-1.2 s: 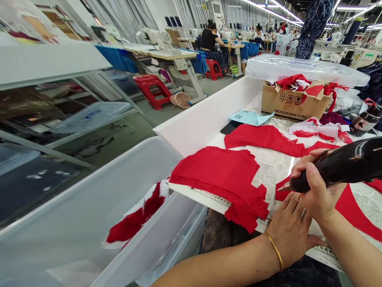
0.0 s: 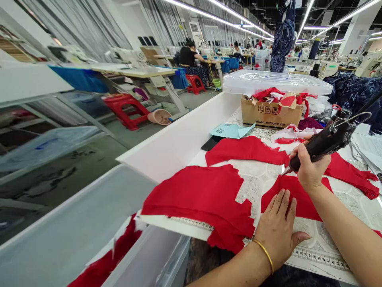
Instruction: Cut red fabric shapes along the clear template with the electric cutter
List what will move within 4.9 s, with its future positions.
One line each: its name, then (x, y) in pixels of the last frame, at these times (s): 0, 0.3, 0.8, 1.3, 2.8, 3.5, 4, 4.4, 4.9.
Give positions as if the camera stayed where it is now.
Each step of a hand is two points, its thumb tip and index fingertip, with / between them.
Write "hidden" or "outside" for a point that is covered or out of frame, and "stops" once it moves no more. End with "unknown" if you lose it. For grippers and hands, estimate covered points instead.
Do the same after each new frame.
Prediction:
black electric cutter: (322, 143) (317, 143) (316, 151) (314, 155) (349, 147) (374, 150) (360, 148) (358, 150) (355, 149)
left hand: (312, 239)/(294, 199) (309, 237)/(294, 200) (310, 236)/(294, 199) (314, 241)/(294, 200) (309, 239)/(292, 198) (306, 233)/(293, 196) (311, 241)/(297, 198) (318, 214)/(306, 187) (316, 212)/(304, 186)
right hand: (297, 142)/(303, 140) (293, 144)/(297, 141) (289, 152)/(295, 149) (285, 158)/(293, 153) (322, 145)/(328, 142) (344, 144)/(349, 144) (331, 145)/(333, 142) (330, 147)/(332, 145) (326, 147)/(329, 146)

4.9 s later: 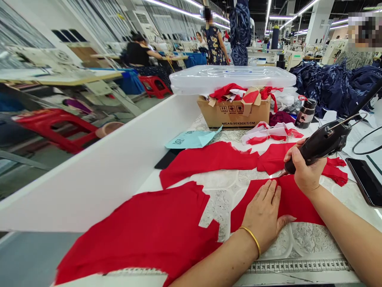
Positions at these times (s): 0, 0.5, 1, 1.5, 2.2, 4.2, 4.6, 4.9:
black electric cutter: (318, 145) (338, 141) (338, 143) (311, 188) (299, 204) (375, 197) (381, 192) (381, 189)
left hand: (293, 215)/(280, 187) (295, 235)/(279, 199) (288, 238)/(275, 202) (229, 247)/(249, 219) (232, 246)/(249, 223) (277, 220)/(296, 206) (278, 218)/(297, 207) (278, 221)/(299, 207)
right hand: (290, 147)/(294, 145) (310, 140)/(317, 137) (308, 142)/(315, 140) (268, 202)/(275, 186) (263, 210)/(273, 196) (337, 193)/(338, 186) (337, 191)/(340, 184) (334, 190)/(337, 186)

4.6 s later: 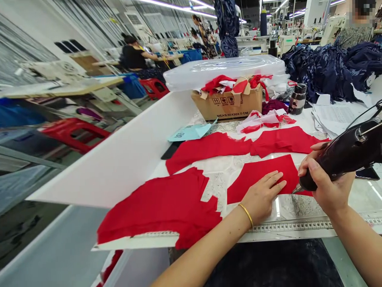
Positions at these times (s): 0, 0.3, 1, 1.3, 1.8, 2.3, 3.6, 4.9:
black electric cutter: (343, 155) (342, 154) (359, 158) (375, 163) (378, 163) (378, 160) (323, 141) (323, 141)
red fabric piece: (267, 175) (267, 175) (267, 175) (267, 175) (267, 175) (276, 176) (264, 179) (168, 203)
left hand: (268, 194)/(286, 184) (269, 196)/(288, 183) (280, 195)/(301, 186) (289, 200)/(310, 191) (298, 201)/(315, 193) (262, 182)/(266, 171) (221, 169)/(218, 171) (187, 186)/(191, 184)
right hand: (306, 158)/(311, 153) (305, 159)/(310, 156) (325, 158)/(331, 157) (348, 159)/(352, 154) (352, 161)/(357, 158) (361, 158)/(361, 155) unknown

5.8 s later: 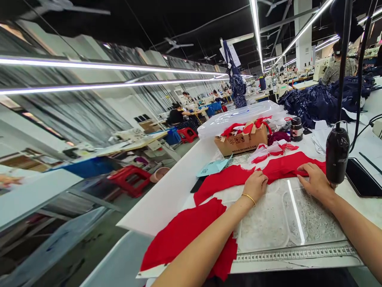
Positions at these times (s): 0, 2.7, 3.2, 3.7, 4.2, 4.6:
red fabric piece: (285, 167) (268, 214) (277, 220) (274, 218) stops
left hand: (270, 182)/(268, 179) (279, 233)/(275, 216) (261, 240)/(264, 222) (252, 234)/(258, 219) (246, 229)/(251, 215) (246, 229)/(251, 214)

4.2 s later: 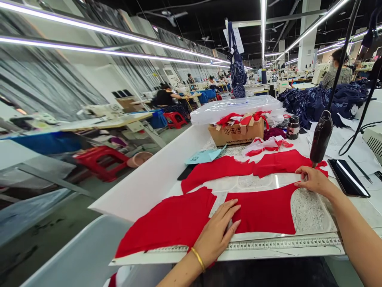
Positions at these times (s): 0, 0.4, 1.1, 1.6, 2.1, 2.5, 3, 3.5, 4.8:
black electric cutter: (321, 138) (321, 138) (321, 138) (321, 138) (321, 138) (321, 138) (321, 138) (321, 138) (323, 157)
sheer red mesh piece: hidden hidden hidden (269, 164) (265, 168) (256, 175) (218, 247) (246, 258) (258, 203)
left hand: (235, 220)/(242, 207) (235, 220)/(241, 206) (243, 190)/(246, 184) (251, 171)/(249, 165) (244, 174)/(246, 176) (234, 181)/(233, 178) (207, 210)/(224, 198) (237, 241)/(224, 247) (304, 225)/(298, 196)
right hand: (298, 181)/(296, 175) (302, 180)/(298, 173) (295, 174)/(297, 172) (280, 178)/(281, 175) (250, 172)/(247, 170) (246, 176)/(246, 179) (313, 203)/(310, 199) unknown

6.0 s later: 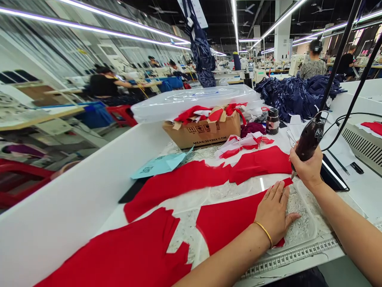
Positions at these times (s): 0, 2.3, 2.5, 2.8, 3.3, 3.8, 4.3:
black electric cutter: (309, 140) (329, 193) (328, 196) (328, 200) (325, 201) (267, 209) (241, 214)
left hand: (302, 214)/(289, 188) (282, 285)/(276, 232) outside/(279, 236) outside/(279, 235) (244, 255)/(257, 228) (206, 258)/(231, 230) (210, 259)/(229, 226)
right hand: (289, 148)/(297, 144) (289, 201)/(299, 186) unknown

